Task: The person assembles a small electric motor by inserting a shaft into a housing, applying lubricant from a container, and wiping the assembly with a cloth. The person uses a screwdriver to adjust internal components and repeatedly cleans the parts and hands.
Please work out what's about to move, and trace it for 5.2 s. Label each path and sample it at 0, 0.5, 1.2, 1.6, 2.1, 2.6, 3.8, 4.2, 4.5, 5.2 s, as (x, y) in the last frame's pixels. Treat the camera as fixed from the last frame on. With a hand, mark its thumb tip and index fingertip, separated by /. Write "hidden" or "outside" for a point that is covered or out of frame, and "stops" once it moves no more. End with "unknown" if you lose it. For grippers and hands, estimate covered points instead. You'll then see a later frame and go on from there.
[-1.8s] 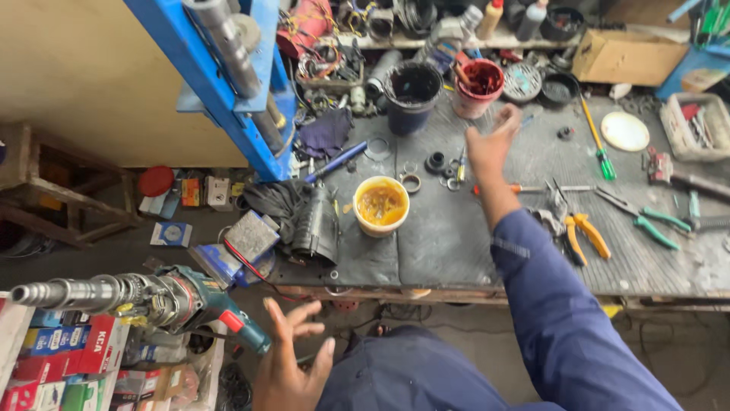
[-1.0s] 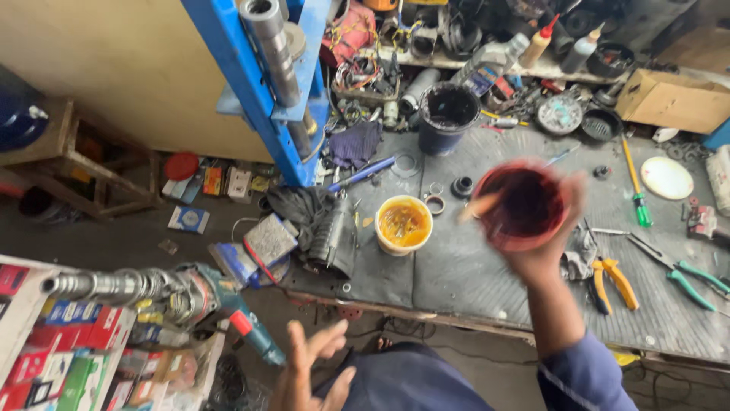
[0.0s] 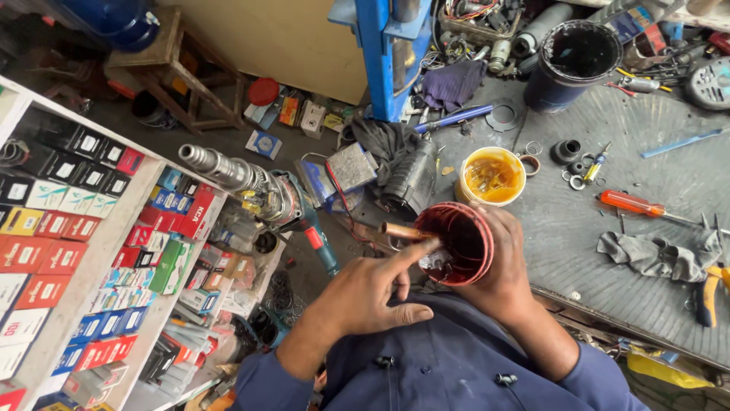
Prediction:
red grease tub with a metal tube in it: (454, 243) (435, 234) (407, 215) (385, 231) (381, 276) (382, 291) (396, 294) (388, 291) (368, 295) (350, 291)
left hand: (430, 317)/(432, 243) (409, 273)/(447, 248) (109, 302)/(199, 206) (178, 224)/(228, 169) (171, 240)/(218, 174) (187, 168)/(263, 160) (246, 286)/(270, 204) (179, 239)/(246, 172) (189, 293)/(255, 222) (189, 282)/(290, 309)
right hand: (436, 266)/(474, 212) (433, 249)/(457, 206) (381, 245)/(414, 186) (353, 257)/(383, 212) (344, 283)/(382, 251) (347, 305)/(389, 270) (359, 306)/(407, 276) (351, 304)/(400, 271) (328, 302)/(381, 269) (321, 291)/(366, 275)

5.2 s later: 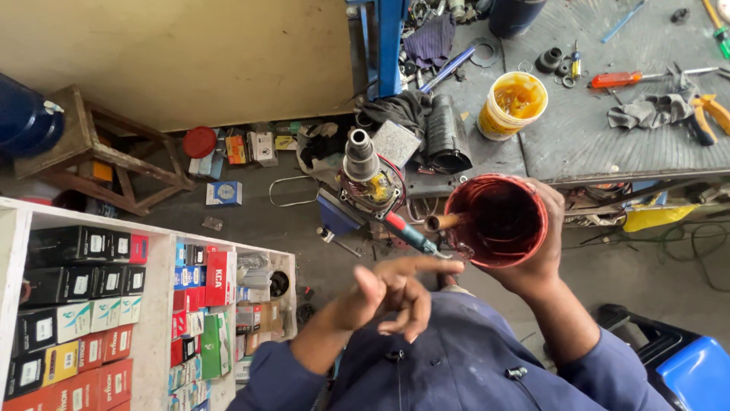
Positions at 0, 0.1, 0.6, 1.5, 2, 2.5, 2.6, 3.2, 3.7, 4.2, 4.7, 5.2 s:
red grease tub with a metal tube in it: (496, 221) (492, 224) (486, 235) (512, 162) (502, 135) (494, 138) (492, 135) (511, 186) (551, 236) (532, 227) (523, 226) (519, 225)
left hand: (371, 276)/(456, 263) (363, 253)/(458, 259) (434, 291)/(459, 245) (525, 206)/(477, 177) (483, 164)/(502, 165) (450, 279)/(402, 205) (384, 272)/(334, 202) (282, 154)/(365, 146) (267, 134)/(360, 145) (280, 163)/(353, 133) (276, 216)/(341, 148) (271, 219)/(341, 162)
right hand: (457, 242)/(521, 191) (455, 251)/(520, 190) (464, 276)/(491, 199) (495, 189)/(541, 128) (491, 163)/(519, 95) (489, 176)/(490, 111) (481, 175)/(483, 114) (476, 215)/(512, 167) (505, 254)/(558, 221) (490, 251)/(537, 210) (482, 250)/(526, 206) (479, 249)/(524, 204)

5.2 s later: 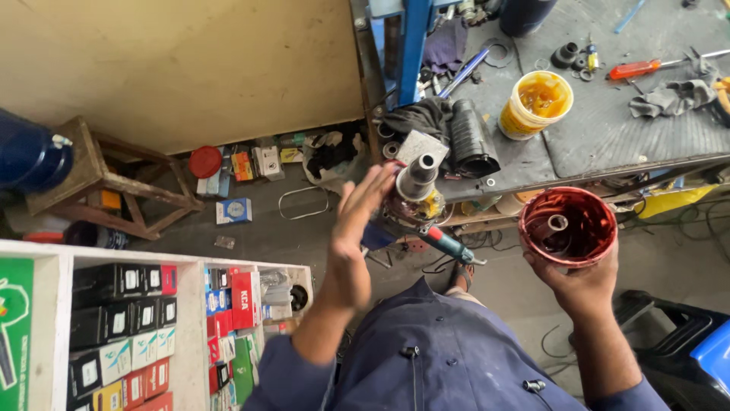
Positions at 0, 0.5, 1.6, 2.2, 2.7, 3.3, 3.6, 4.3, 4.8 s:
red grease tub with a metal tube in it: (568, 227) (559, 212) (559, 117) (564, 113) (563, 113) (578, 111) (577, 113) (573, 108) (565, 112)
left hand: (341, 249)/(391, 181) (395, 293)/(373, 190) (497, 223)/(504, 189) (446, 241)/(469, 185) (479, 241)/(342, 223) (388, 243)/(319, 130) (471, 234)/(325, 152) (427, 238)/(446, 196) (489, 237)/(456, 212)
right hand: (528, 254)/(570, 205) (522, 242)/(558, 190) (551, 161)/(543, 99) (556, 157)/(548, 97) (553, 157)/(548, 96) (568, 155)/(561, 92) (568, 155)/(564, 94) (565, 152)/(554, 93) (560, 156)/(550, 96)

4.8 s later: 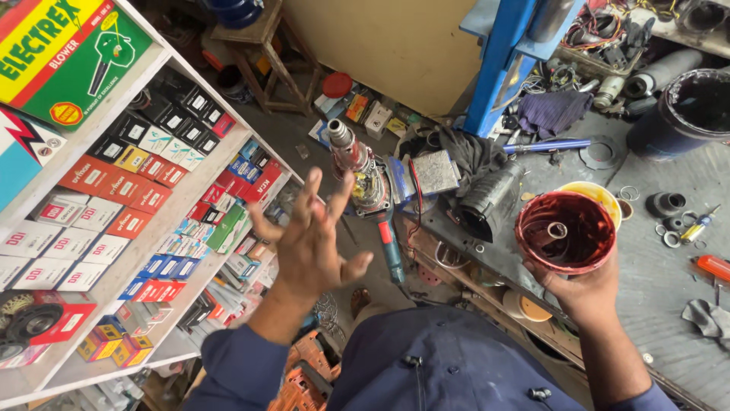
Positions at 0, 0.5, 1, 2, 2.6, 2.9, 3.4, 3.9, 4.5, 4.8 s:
red grease tub with a metal tube in it: (566, 234) (555, 234) (542, 236) (476, 301) (433, 300) (471, 311) (573, 343) (684, 353) (725, 356) (729, 364)
left hand: (366, 245)/(328, 187) (342, 248)/(286, 192) (368, 258)/(316, 207) (321, 246)/(288, 170) (313, 349)/(313, 259) (347, 371)/(364, 298) (497, 366)/(560, 305) (612, 391)/(662, 326) (596, 306)/(677, 310) (599, 276)/(689, 309)
right hand: (527, 266)/(567, 210) (520, 267)/(553, 211) (502, 263)/(536, 212) (429, 315)/(487, 287) (392, 312)/(458, 279) (432, 330)/(495, 292) (562, 367)/(583, 314) (657, 384)/(699, 335) (678, 384)/outside (683, 397)/outside

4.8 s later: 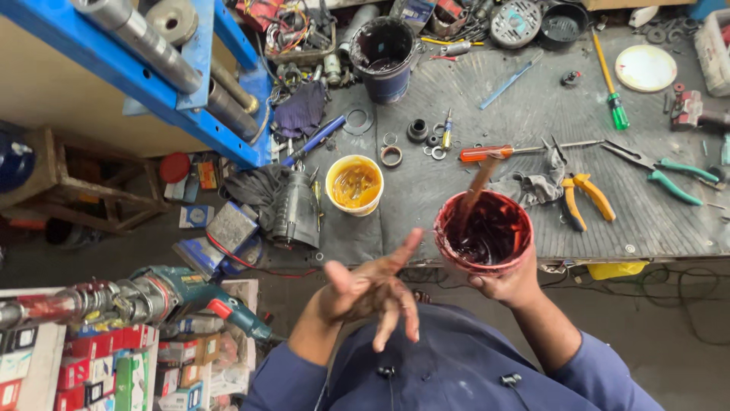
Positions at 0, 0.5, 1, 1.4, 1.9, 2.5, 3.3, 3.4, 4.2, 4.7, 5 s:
red grease tub with a metal tube in it: (484, 235) (488, 239) (489, 120) (461, 77) stops
small grey rag: (529, 190) (529, 190) (529, 190) (529, 190) (528, 188) (491, 252) (507, 228) (505, 232) (498, 287) (422, 219) (316, 244)
left hand: (321, 261)/(420, 224) (426, 370)/(395, 244) (429, 316)/(394, 226) (409, 317)/(370, 238) (436, 298)/(399, 217) (459, 269)/(458, 252) (523, 358)/(503, 253) (509, 354)/(502, 259) (484, 347)/(500, 330) (387, 235)/(412, 206) (332, 241)/(330, 232)
right hand: (467, 284)/(481, 207) (475, 283)/(493, 217) (453, 132)/(492, 82) (468, 97)/(496, 50) (542, 196)/(547, 187) (500, 243)/(512, 224) (522, 228)/(489, 224) (532, 210)/(489, 227) (539, 195)/(533, 255) (416, 328)/(397, 246) (397, 288)/(389, 261)

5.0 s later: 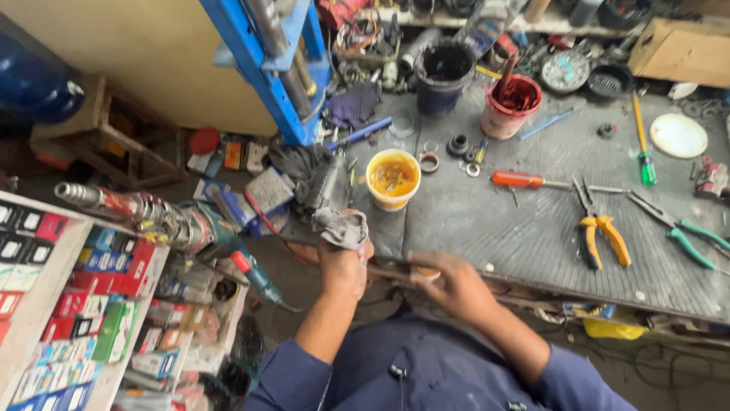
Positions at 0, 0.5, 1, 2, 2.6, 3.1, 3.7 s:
small grey rag: (341, 228) (364, 272) (394, 285) (470, 260) (465, 290) (458, 329) (501, 282)
left hand: (361, 225)/(361, 218) (372, 267)/(356, 256) (370, 273)/(375, 265) (472, 314)/(478, 269) (477, 310)/(470, 261) (469, 333)/(471, 335) (507, 338)/(519, 283)
right hand: (414, 283)/(411, 256) (384, 295)/(386, 258) (434, 262)/(429, 263) (467, 244)/(456, 245) (500, 240)/(427, 254) (499, 390)/(469, 322) (518, 246)/(501, 252)

